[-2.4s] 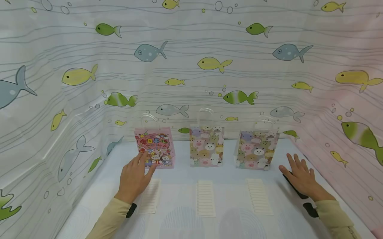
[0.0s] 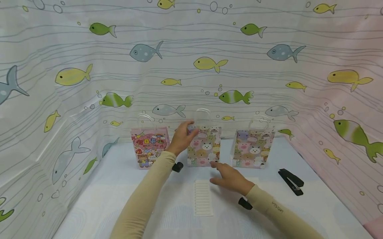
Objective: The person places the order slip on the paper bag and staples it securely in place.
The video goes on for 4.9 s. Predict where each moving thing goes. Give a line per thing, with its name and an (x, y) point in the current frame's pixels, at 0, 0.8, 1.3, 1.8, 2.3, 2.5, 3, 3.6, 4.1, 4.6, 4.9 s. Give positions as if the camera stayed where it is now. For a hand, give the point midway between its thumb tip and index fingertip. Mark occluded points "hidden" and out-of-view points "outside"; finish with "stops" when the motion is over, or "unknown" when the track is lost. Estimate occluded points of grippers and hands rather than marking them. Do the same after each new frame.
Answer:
white lined order slip: (203, 198) (203, 198) (203, 198) (204, 197) (201, 187) (200, 177) (202, 158) (199, 149) (199, 146) stops
right hand: (207, 172) (203, 183) (203, 186) (202, 183) (202, 171) (203, 164) (205, 148) (204, 138) (203, 134) (206, 128) (204, 129)

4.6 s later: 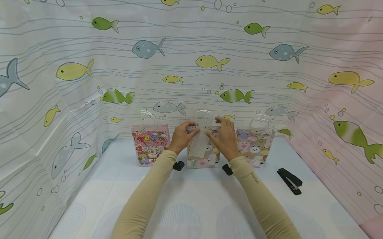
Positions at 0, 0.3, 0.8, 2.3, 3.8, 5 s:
right hand: (208, 126) (205, 128) (205, 129) (206, 129) (213, 123) (261, 136)

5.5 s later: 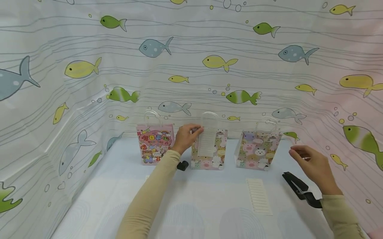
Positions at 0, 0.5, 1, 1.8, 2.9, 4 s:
black stapler: (296, 185) (296, 185) (295, 185) (294, 186) (295, 183) (278, 142)
right hand: (289, 152) (297, 170) (298, 182) (295, 187) (297, 186) (277, 150)

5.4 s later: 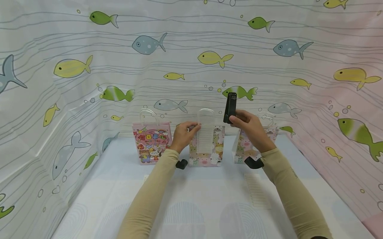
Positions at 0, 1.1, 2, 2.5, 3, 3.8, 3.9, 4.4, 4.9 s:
black stapler: (230, 108) (220, 96) (207, 107) (204, 112) (204, 115) (205, 116) (205, 116) (205, 117) (204, 118)
right hand: (228, 115) (216, 102) (205, 112) (201, 117) (200, 120) (201, 122) stops

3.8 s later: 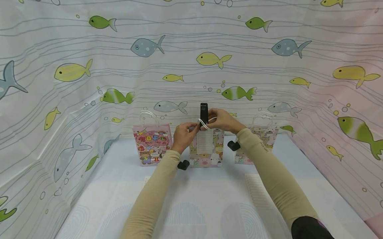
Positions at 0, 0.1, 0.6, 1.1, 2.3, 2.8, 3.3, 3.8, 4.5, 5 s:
black stapler: (204, 116) (204, 116) (204, 117) (203, 119) (201, 119) (202, 113) (209, 102) (215, 101) (236, 113) (253, 131)
right hand: (200, 123) (199, 123) (199, 124) (199, 126) (198, 126) (198, 118) (205, 104) (213, 101) (235, 116) (253, 134)

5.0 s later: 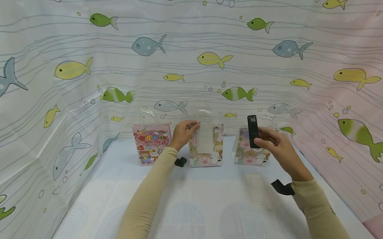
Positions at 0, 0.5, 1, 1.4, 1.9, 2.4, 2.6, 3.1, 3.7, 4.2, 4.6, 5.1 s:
black stapler: (254, 131) (271, 144) (287, 157) (293, 168) (294, 180) (294, 185) stops
left hand: (196, 124) (195, 124) (195, 125) (195, 125) (195, 124) (194, 123) (193, 123) (192, 123) (175, 119) (131, 115) (133, 125) (135, 127)
right hand: (253, 135) (272, 146) (287, 158) (294, 169) (298, 179) (299, 183) (298, 182) (297, 180) (297, 178) (297, 173) (296, 165) (283, 156)

